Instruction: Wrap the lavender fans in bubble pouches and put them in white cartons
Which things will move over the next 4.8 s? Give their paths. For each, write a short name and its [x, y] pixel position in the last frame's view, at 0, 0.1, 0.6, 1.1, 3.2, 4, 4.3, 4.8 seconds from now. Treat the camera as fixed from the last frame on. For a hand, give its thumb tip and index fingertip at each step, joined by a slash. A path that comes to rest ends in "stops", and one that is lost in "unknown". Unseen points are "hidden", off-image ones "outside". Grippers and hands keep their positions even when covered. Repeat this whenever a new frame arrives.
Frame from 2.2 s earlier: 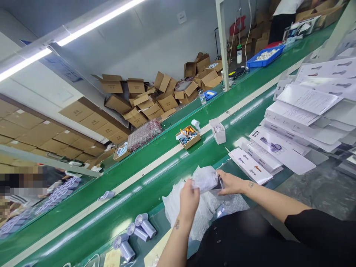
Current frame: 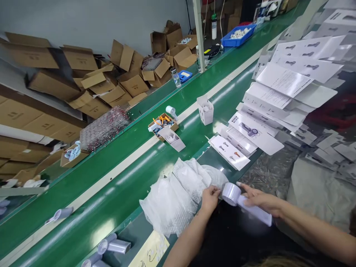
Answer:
lavender handheld fan: [245, 203] [238, 200] [239, 200] [226, 194] [166, 227] [194, 175] [214, 182] [202, 166]
bubble pouch: [216, 179] [215, 177] [214, 180] [219, 187] [182, 198] [196, 165] [212, 174] [206, 163]
white carton: [229, 152] [229, 152] [229, 152] [229, 152] [214, 187] [214, 186] [215, 178] [205, 160]
left hand: [219, 191]/[221, 193] [218, 189]/[220, 191] [220, 192]/[223, 193] [218, 185]/[216, 188] [165, 204]/[163, 200] [181, 166]/[179, 166] [205, 176]/[205, 170] [200, 190]/[200, 185]
right hand: [243, 202]/[234, 182] [238, 200]/[227, 185] [226, 189]/[227, 185] [225, 183]/[225, 184] [212, 181]/[211, 162] [214, 181]/[212, 165] [211, 184]/[209, 171] [212, 171]/[206, 153]

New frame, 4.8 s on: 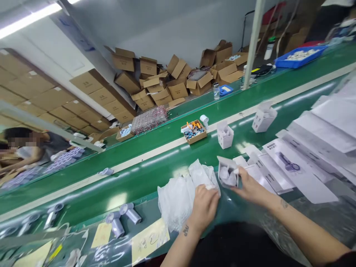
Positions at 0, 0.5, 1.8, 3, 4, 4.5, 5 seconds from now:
lavender handheld fan: [131, 213] [127, 214] [222, 210] [233, 232] [228, 194] [211, 198] [204, 199]
bubble pouch: hidden hidden [202, 213] [217, 194] [226, 190] [213, 199] [205, 201]
white carton: [229, 174] hidden [221, 135] stops
white carton: hidden hidden hidden hidden [253, 177] [241, 180] [233, 182]
left hand: [218, 199]/[219, 194] [135, 215]/[128, 223] [209, 197]/[211, 193] [210, 212]/[213, 213] [233, 211]/[224, 182] [203, 186]/[201, 186] [193, 186]/[192, 183]

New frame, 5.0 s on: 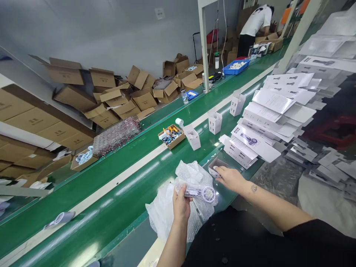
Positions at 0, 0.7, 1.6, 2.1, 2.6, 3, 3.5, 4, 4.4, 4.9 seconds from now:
lavender handheld fan: [198, 193] [204, 166] [199, 152] hidden hidden hidden hidden hidden hidden hidden
lavender handheld fan: [93, 264] [93, 264] [93, 264] [93, 264] [97, 257] [197, 172] [218, 166] [217, 175] [223, 187] [229, 198]
bubble pouch: [200, 194] [205, 165] [199, 152] hidden hidden hidden hidden hidden hidden hidden
bubble pouch: hidden hidden hidden [203, 202] [203, 201] [207, 202] [207, 202] [206, 197] [208, 195] [215, 170]
white carton: [218, 169] [213, 168] [199, 153] [180, 149] [184, 143] stops
left hand: [185, 184]/[183, 183] [193, 164]/[190, 165] [206, 183]/[205, 179] [122, 254]/[127, 255] [118, 243]/[121, 249] [196, 184]/[197, 186] [197, 176]/[196, 176] [205, 178]/[207, 180] [205, 184]/[207, 185] [212, 195]/[216, 196]
right hand: [219, 177]/[215, 168] [220, 175]/[214, 164] [203, 158]/[198, 146] [179, 152]/[176, 144] [182, 188]/[185, 187] [196, 171]/[197, 172] [217, 168]/[216, 165] [217, 178]/[208, 173] [219, 187]/[216, 182] [223, 191]/[226, 189]

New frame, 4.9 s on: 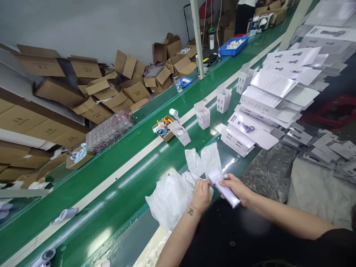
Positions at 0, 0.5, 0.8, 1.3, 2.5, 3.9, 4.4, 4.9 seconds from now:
lavender handheld fan: [225, 189] [231, 188] [234, 193] [236, 185] [188, 172] hidden [227, 167] [224, 166]
bubble pouch: [211, 161] [212, 171] [213, 176] [235, 186] [188, 170] hidden [228, 166] [223, 166]
white carton: hidden hidden hidden [239, 140] [224, 160] hidden hidden [215, 170]
left hand: [209, 187]/[213, 187] [216, 189]/[219, 189] [224, 181]/[227, 182] [228, 184]/[227, 185] [169, 171]/[170, 170] [213, 159]/[217, 157] [215, 175]/[213, 169] [229, 182]/[219, 160]
right hand: [219, 182]/[223, 179] [224, 179]/[228, 178] [225, 180]/[227, 180] [245, 183]/[247, 182] [238, 159]/[239, 156] unknown

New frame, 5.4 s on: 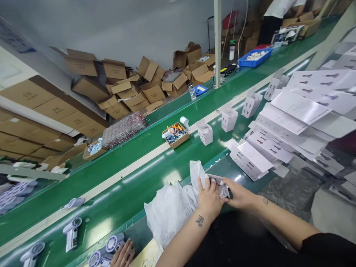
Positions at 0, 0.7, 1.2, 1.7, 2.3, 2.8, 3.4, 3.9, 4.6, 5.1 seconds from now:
lavender handheld fan: [115, 243] [115, 243] [108, 255] [193, 197] [213, 223] [222, 215] [229, 221] [227, 217] [232, 219] [236, 224]
bubble pouch: hidden [196, 209] [194, 213] [197, 209] [193, 223] [202, 220] [208, 186] [216, 180] [220, 191] [218, 202]
white carton: [219, 188] [183, 150] [191, 142] stops
right hand: [225, 201]/[218, 185] [184, 152]/[178, 145] [193, 214]/[196, 216] [191, 197]/[196, 189] [216, 227]/[207, 207] [218, 211]/[216, 197] [221, 209]/[219, 196] [223, 203]/[225, 201] [228, 208]/[222, 213] [231, 209]/[230, 211]

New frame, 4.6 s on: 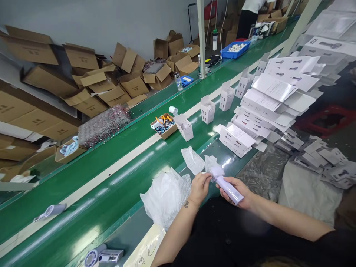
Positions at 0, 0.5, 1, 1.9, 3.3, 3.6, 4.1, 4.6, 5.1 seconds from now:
lavender handheld fan: [226, 186] [230, 190] [230, 184] [206, 159] [215, 179] [212, 166] hidden hidden hidden
lavender handheld fan: [103, 257] [103, 257] [103, 257] [103, 257] [103, 257] [103, 257] [103, 257] [160, 207] [208, 167]
bubble pouch: [214, 168] [213, 177] [224, 183] [206, 168] [213, 178] [212, 168] hidden hidden hidden
white carton: hidden [234, 140] [234, 140] [234, 140] [215, 180] [214, 167] [175, 139] [178, 137] [178, 137]
left hand: [209, 177]/[211, 176] [218, 185]/[219, 188] [219, 179]/[218, 182] [195, 166]/[194, 165] [218, 181]/[212, 173] [218, 185]/[216, 175] [133, 228]/[140, 227] unknown
right hand: [222, 179]/[217, 185] [224, 180]/[224, 182] [224, 177]/[227, 181] [227, 134]/[228, 127] [220, 188]/[213, 174] [220, 173]/[214, 157] [178, 142]/[172, 130] [193, 167]/[193, 164] [202, 168]/[206, 163]

